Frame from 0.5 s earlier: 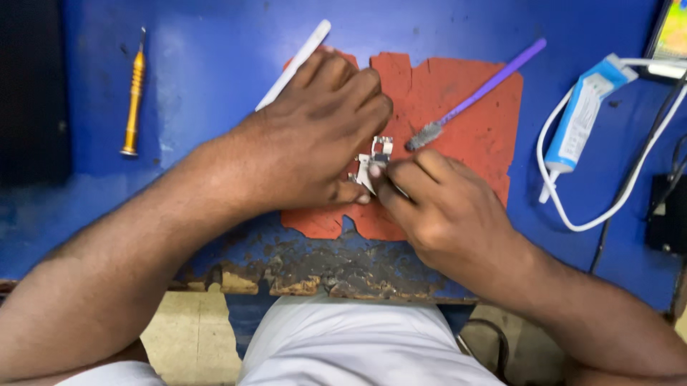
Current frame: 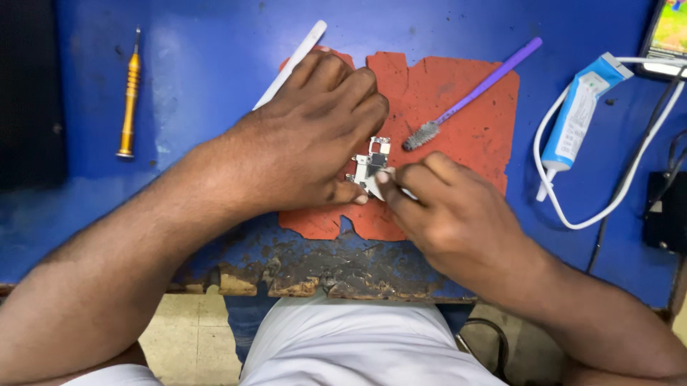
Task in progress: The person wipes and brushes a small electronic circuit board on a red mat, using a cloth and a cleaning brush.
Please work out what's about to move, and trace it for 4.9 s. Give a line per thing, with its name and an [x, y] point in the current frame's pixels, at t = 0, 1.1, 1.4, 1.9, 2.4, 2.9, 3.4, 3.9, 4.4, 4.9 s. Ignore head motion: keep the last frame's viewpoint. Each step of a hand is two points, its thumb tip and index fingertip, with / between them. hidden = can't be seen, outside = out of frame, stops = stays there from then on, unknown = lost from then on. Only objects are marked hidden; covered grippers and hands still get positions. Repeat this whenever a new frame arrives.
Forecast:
white wiping cloth: [376, 186] [455, 108] [461, 99] [453, 102] [452, 103] [444, 105] [449, 104] [450, 101] [453, 100] [447, 101]
left hand: [352, 195]/[365, 120] [348, 197]/[354, 123] [350, 197]/[368, 115] [355, 198]/[362, 117] [352, 195]/[357, 118] [352, 200]/[361, 124] [352, 200]/[361, 124] [354, 203]/[360, 117] [357, 213]/[368, 114] [352, 193]/[372, 117]
right hand: [398, 211]/[380, 182] [480, 128]/[460, 107] [489, 119]/[469, 103] [481, 118]/[462, 103] [480, 118]/[459, 102] [467, 123]/[455, 97] [467, 113]/[460, 96] [469, 111]/[463, 95] [474, 110]/[468, 99] [480, 104]/[476, 102]

